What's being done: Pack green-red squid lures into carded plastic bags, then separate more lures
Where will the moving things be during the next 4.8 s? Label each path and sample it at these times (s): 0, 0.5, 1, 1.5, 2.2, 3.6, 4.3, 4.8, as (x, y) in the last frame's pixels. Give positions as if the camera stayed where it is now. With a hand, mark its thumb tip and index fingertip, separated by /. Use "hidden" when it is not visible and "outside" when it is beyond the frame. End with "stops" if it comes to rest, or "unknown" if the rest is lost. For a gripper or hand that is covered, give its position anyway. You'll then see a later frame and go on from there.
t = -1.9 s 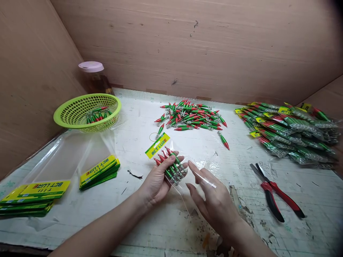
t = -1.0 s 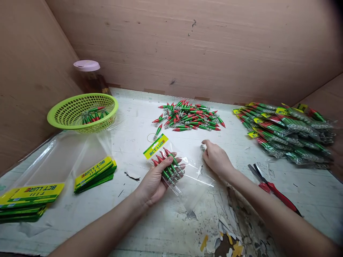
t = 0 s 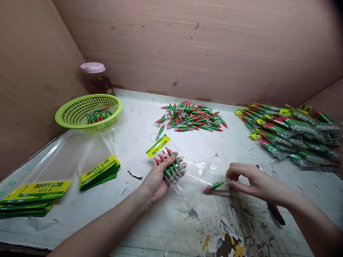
clear lure bag with yellow header card: (171, 166) (171, 166) (171, 167) (171, 167) (165, 163) (172, 168) (175, 169) (178, 173)
green-red squid lure: (216, 186) (224, 205) (234, 187) (216, 190) (199, 185) (191, 174) (186, 167) (189, 167)
left hand: (174, 157)/(175, 153) (174, 158)/(175, 154) (174, 158)/(176, 154) (173, 157)/(175, 153) (168, 154)/(170, 150) (178, 160)/(180, 156) (180, 162)/(179, 156) (183, 164)/(181, 158)
right hand: (229, 181)/(230, 183) (227, 188)/(232, 189) (253, 201)/(251, 196) (229, 204)/(229, 199) (214, 212)/(216, 208) (205, 199)/(207, 191) (199, 193)/(195, 179) (205, 187)/(206, 190)

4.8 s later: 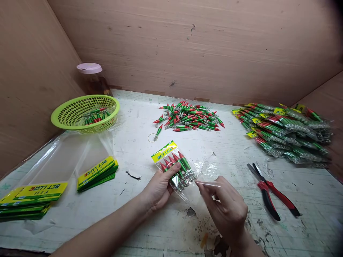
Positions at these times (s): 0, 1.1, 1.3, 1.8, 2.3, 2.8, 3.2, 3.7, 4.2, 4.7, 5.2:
clear lure bag with yellow header card: (176, 172) (178, 176) (180, 176) (181, 180) (183, 180) (186, 178) (188, 180) (187, 181) stops
green-red squid lure: (186, 166) (189, 170) (190, 171) (191, 177) (192, 178) (195, 180) (197, 181) (197, 181) hidden hidden hidden
left hand: (180, 164)/(179, 158) (188, 171)/(186, 164) (189, 173)/(188, 167) (192, 180)/(191, 173) (183, 170)/(172, 151) (196, 202)/(203, 179) (199, 238)/(201, 183) (180, 205)/(180, 197) (193, 200)/(201, 184) (195, 195)/(199, 183) (196, 196)/(200, 182)
right hand: (202, 185)/(203, 188) (193, 191)/(197, 182) (195, 192)/(201, 180) (196, 199)/(195, 200) (194, 197)/(193, 200) (219, 213)/(206, 202) (221, 210)/(211, 203) (209, 203)/(201, 201) (204, 209)/(196, 197) (203, 199)/(199, 202) (203, 198)/(200, 203)

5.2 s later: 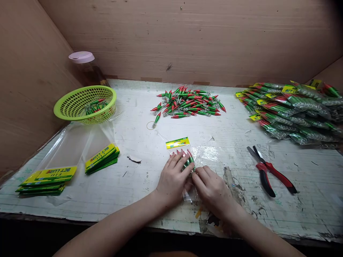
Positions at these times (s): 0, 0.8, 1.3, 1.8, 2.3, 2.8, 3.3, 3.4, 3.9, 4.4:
clear lure bag with yellow header card: (182, 161) (182, 162) (182, 161) (182, 160) (182, 156) (183, 158) (183, 158) (183, 159) (185, 158) (179, 153)
green-red squid lure: hidden hidden hidden (190, 160) (190, 157) (192, 158) (191, 159) (192, 159) (193, 157) (198, 163)
left hand: (191, 177)/(195, 164) (189, 176)/(194, 164) (187, 178)/(192, 161) (178, 177)/(187, 163) (177, 173)/(187, 164) (170, 182)/(176, 168) (169, 169)/(170, 159) (173, 170)/(172, 161) (180, 175)/(175, 162) (187, 168)/(180, 147)
right hand: (196, 177)/(194, 182) (199, 179)/(195, 182) (198, 178)/(194, 181) (196, 175)/(197, 182) (195, 176)/(196, 184) (204, 187)/(198, 186) (173, 206)/(180, 191) (171, 202)/(176, 192) (176, 187)/(179, 182) (188, 176)/(186, 161)

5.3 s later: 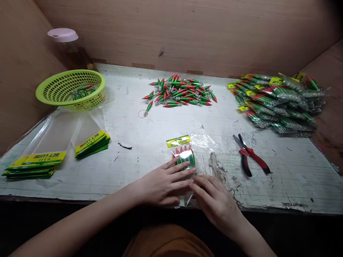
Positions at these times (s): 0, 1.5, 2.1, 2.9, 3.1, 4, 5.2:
clear lure bag with yellow header card: (183, 157) (183, 162) (183, 162) (183, 170) (183, 169) (181, 172) (308, 78)
green-red squid lure: (192, 158) (192, 162) (192, 163) (192, 174) (192, 172) (190, 173) hidden
left hand: (180, 204)/(197, 182) (181, 212)/(187, 197) (187, 211)/(190, 187) (170, 197)/(177, 190) (169, 196)/(178, 190) (170, 189)/(173, 194) unknown
right hand: (201, 193)/(193, 183) (195, 179)/(202, 181) (182, 201)/(179, 200) unknown

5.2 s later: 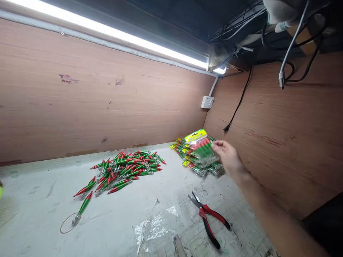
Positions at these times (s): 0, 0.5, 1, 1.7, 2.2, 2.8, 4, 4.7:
green-red squid lure: (84, 206) (84, 206) (85, 204) outside outside (109, 253) outside outside
green-red squid lure: (119, 187) (119, 187) (119, 187) (115, 191) (132, 205) (142, 227) outside outside
right hand: (212, 141)/(213, 143) (168, 190)/(167, 181) (143, 182)/(142, 181) (114, 195)/(116, 195) (134, 203)/(134, 208) (143, 221)/(144, 216) outside outside

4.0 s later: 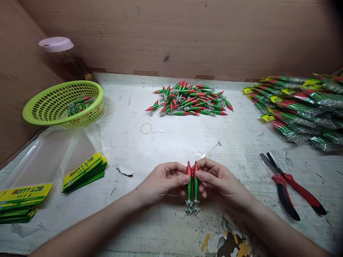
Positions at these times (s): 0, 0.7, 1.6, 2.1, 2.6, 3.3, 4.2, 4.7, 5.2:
green-red squid lure: (189, 183) (189, 184) (189, 183) (175, 155) (175, 148) (172, 146) stops
green-red squid lure: (196, 183) (195, 184) (195, 183) (190, 155) (183, 148) (179, 144) stops
green-red squid lure: (152, 108) (152, 108) (152, 108) (152, 108) (152, 108) (152, 108) (151, 107) (161, 125) (185, 154)
green-red squid lure: hidden hidden hidden hidden hidden hidden (182, 86) (201, 126) (195, 155)
left hand: (193, 179)/(192, 178) (193, 179)/(191, 177) (194, 181)/(190, 179) (174, 164)/(177, 166) (172, 160)/(174, 165) (150, 118)/(150, 113) (151, 107)/(147, 108) (158, 127)/(158, 125) (188, 159)/(193, 160)
right hand: (197, 174)/(195, 173) (196, 174)/(194, 173) (195, 175)/(194, 173) (195, 169)/(186, 164) (188, 168)/(178, 161) (199, 126)/(196, 124) (187, 90)/(184, 92) (200, 129)/(201, 134) (195, 162)/(187, 160)

